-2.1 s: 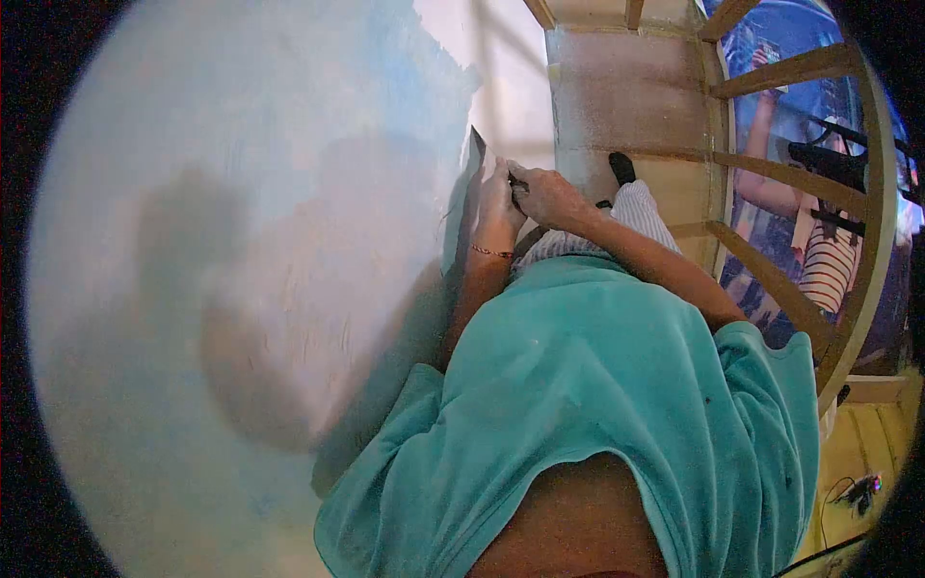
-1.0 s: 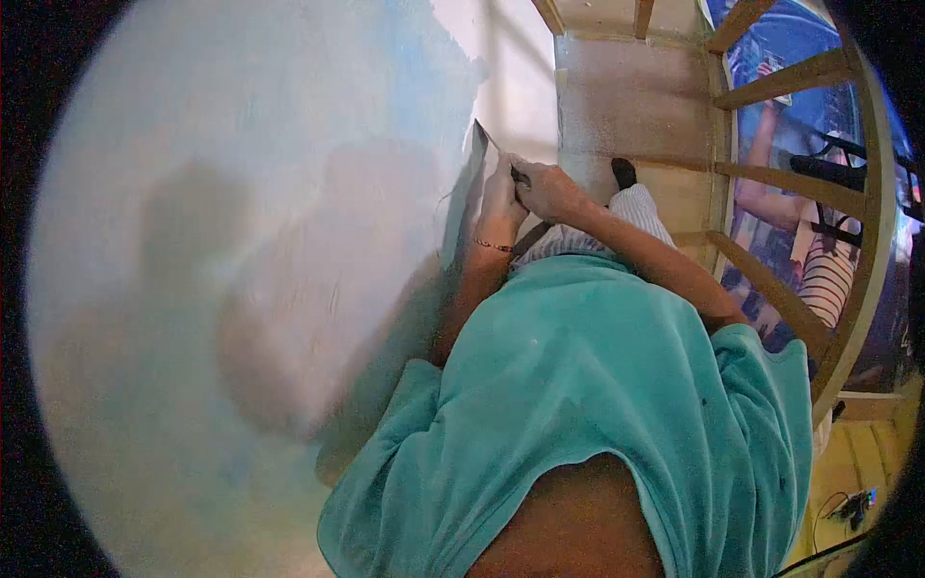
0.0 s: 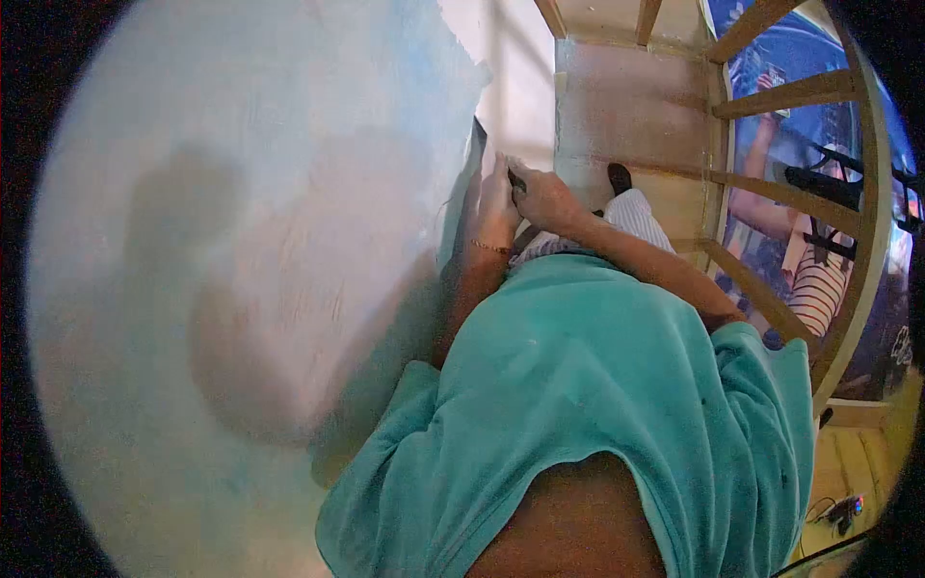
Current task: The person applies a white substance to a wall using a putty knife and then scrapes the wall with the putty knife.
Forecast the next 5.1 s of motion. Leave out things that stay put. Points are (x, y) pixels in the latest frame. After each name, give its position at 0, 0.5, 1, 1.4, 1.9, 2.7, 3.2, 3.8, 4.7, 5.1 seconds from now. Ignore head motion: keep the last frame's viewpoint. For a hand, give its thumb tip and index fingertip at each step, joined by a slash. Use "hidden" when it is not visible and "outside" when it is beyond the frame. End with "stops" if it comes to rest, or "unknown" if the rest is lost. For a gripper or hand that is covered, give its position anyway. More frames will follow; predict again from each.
left hand: (497, 152)/(521, 156) (502, 158)/(517, 159) (496, 155)/(520, 158) (500, 153)/(523, 153) (497, 149)/(517, 151) (500, 147)/(518, 150) (500, 143)/(515, 147) (504, 139)/(520, 144) (525, 157)/(519, 143) (531, 157)/(526, 146)
right hand: (515, 189)/(512, 170) (517, 195)/(511, 171) (516, 191)/(510, 171) (521, 185)/(514, 167) (516, 181)/(516, 171) (516, 177)/(515, 165) (514, 169)/(513, 158) stops

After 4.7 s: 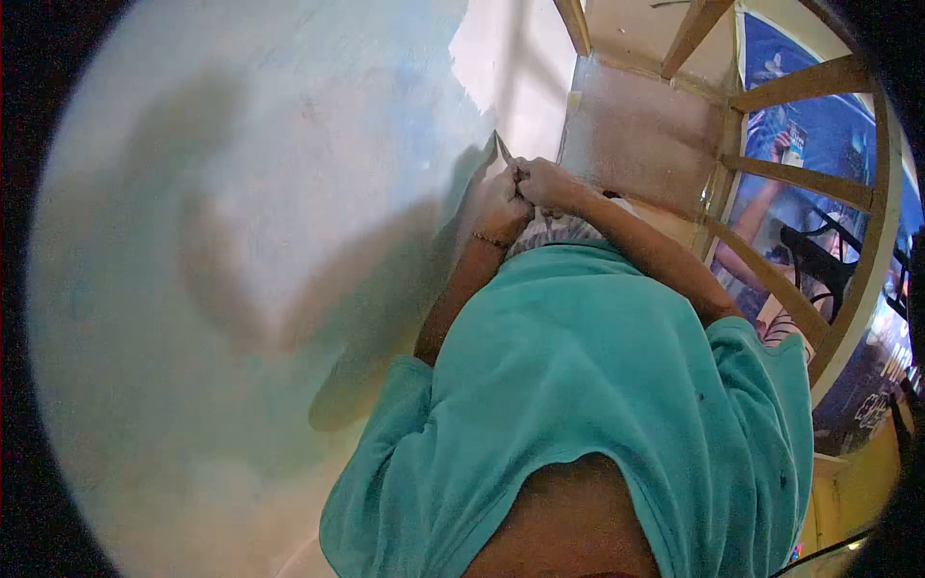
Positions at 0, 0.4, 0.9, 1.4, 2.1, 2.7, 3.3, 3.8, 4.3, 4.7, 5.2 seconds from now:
left hand: (541, 186)/(538, 169) (547, 187)/(544, 174) (544, 184)/(543, 162) (533, 165)/(542, 159) (520, 178)/(536, 173) (508, 164)/(516, 161) (522, 165)/(529, 162) (518, 163)/(524, 163) (517, 149)/(530, 152) (509, 153)/(524, 159) (503, 146)/(522, 156)
right hand: (523, 188)/(521, 184) (523, 185)/(520, 177) (521, 182)/(516, 175) (531, 186)/(529, 167) (552, 229)/(542, 196) (534, 207)/(526, 180) (537, 197)/(527, 171) (529, 197)/(522, 171) (536, 192)/(530, 159) (537, 199)/(526, 167) (523, 189)/(517, 165)

